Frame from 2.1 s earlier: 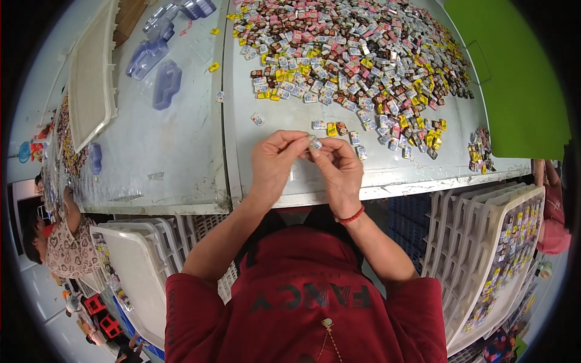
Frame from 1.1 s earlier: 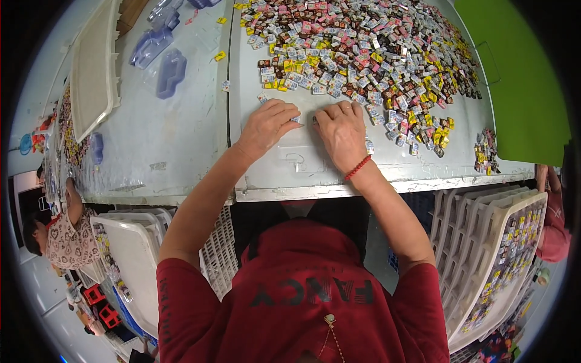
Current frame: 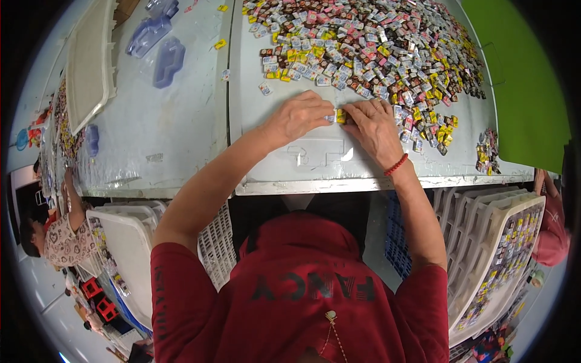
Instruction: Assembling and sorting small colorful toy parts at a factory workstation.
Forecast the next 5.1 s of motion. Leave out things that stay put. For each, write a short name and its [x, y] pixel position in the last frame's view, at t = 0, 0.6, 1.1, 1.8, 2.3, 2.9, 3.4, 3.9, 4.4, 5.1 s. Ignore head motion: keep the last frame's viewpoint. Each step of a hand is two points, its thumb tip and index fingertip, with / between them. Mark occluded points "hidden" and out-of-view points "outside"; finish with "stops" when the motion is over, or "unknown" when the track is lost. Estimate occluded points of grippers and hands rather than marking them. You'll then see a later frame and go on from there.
white and blue mini carton: [330, 118] [298, 143] [301, 137] [297, 135] stops
yellow mini carton: [340, 116] [309, 144] [309, 140] [307, 135] stops
brown mini carton: [349, 117] hidden hidden hidden [319, 135] stops
brown mini carton: hidden hidden hidden hidden hidden [257, 66] [249, 81] [303, 127] [327, 130] [326, 129]
pink mini carton: hidden hidden hidden hidden hidden hidden [424, 96] [359, 136] [342, 128] hidden
left hand: [325, 124]/[331, 112] [293, 153]/[296, 142] [291, 146]/[296, 139] [298, 165]/[298, 129] [245, 71]/[260, 56] [255, 72]/[256, 63] [249, 85]/[249, 76] [301, 130]/[301, 120] [325, 142]/[327, 134] [319, 140]/[321, 134]
right hand: [349, 125]/[347, 107] [318, 149]/[316, 135] [318, 149]/[315, 132] [314, 146]/[314, 133] [352, 139]/[353, 126] [420, 100]/[425, 94] [417, 99]/[423, 90] [354, 135]/[353, 127] [343, 127]/[345, 124] [337, 126]/[340, 126]

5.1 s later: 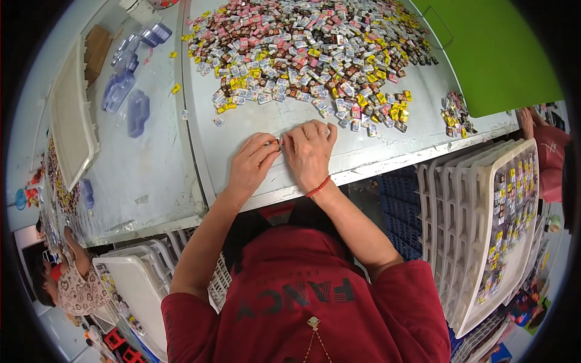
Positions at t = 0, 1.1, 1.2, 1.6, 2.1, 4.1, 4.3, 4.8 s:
pale blue mini carton: hidden hidden hidden [337, 135] [261, 96] [269, 138] [262, 138] [241, 143]
black mini carton: hidden hidden hidden hidden [410, 77] [349, 106] [317, 127] hidden
left hand: [276, 154]/[275, 148] [346, 135]/[350, 125] [342, 137]/[345, 126] [336, 140]/[339, 129] [260, 107]/[252, 101] [269, 143]/[264, 135] [261, 141]/[255, 134] [237, 149]/[232, 142]
right hand: [289, 137]/[291, 136] [371, 111]/[373, 104] [366, 113]/[368, 106] [407, 88]/[411, 86] [407, 77]/[409, 71] [358, 111]/[356, 96] [320, 136]/[315, 122] [291, 141]/[289, 134]

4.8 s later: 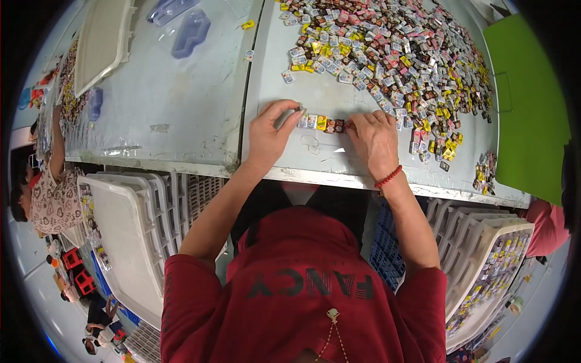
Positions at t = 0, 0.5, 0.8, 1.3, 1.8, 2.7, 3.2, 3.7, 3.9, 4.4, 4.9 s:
pink mini carton: [349, 124] [353, 125] [357, 126] [363, 128] stops
pale blue mini carton: [300, 109] [297, 107] [298, 112] [304, 111] [364, 125] hidden hidden hidden [372, 130] stops
dark mini carton: hidden hidden hidden hidden hidden hidden hidden [373, 110] [367, 109] [373, 130] hidden
white and blue mini carton: [375, 127] [375, 127] [375, 127] [375, 127] [375, 127] [375, 127] [375, 127] [375, 127] [375, 127] [376, 130] [380, 114]
white and blue mini carton: [377, 143] [377, 143] [377, 143] [377, 143] [377, 143] [377, 143] [377, 143] [377, 143] [376, 141] [383, 141] [390, 142]
left hand: [296, 114]/[293, 105] [293, 113]/[291, 104] [293, 117]/[292, 109] [301, 116]/[298, 105] [354, 131]/[357, 121] [330, 133]/[334, 112] [329, 151]/[339, 115] [369, 115]/[370, 105] [363, 115]/[368, 107] [371, 138]/[380, 123] [372, 118]/[376, 108]
right hand: [350, 129]/[351, 122] [352, 125]/[355, 123] [353, 123]/[358, 122] [378, 125]/[381, 118] [401, 143]/[402, 137] [353, 134]/[356, 119] [333, 158]/[352, 122] [391, 148]/[394, 138] [382, 150]/[387, 139] [386, 148]/[393, 134] [390, 146]/[393, 136]

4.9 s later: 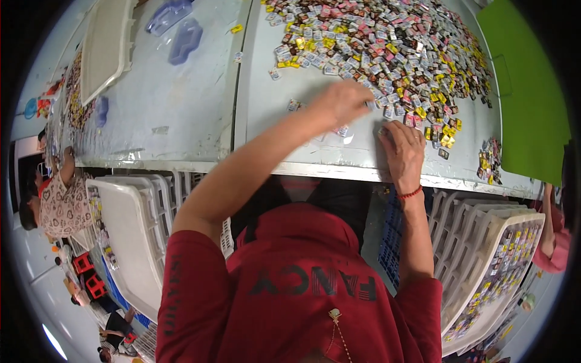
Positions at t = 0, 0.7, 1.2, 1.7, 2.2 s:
dark mini carton: hidden hidden [285, 110] [307, 128] hidden
white and blue mini carton: [370, 104] [299, 122] [291, 108] [313, 126] [334, 135]
white and blue mini carton: [383, 132] [337, 137] [315, 133] [343, 133] [344, 135]
left hand: [361, 109]/[365, 98] [296, 129]/[300, 116] [288, 115]/[288, 103] [309, 133]/[309, 121] [324, 144]/[331, 134]
right hand: [383, 136]/[385, 125] [342, 144]/[339, 129] [320, 139]/[318, 126] [344, 141]/[344, 129] [347, 143]/[348, 133]

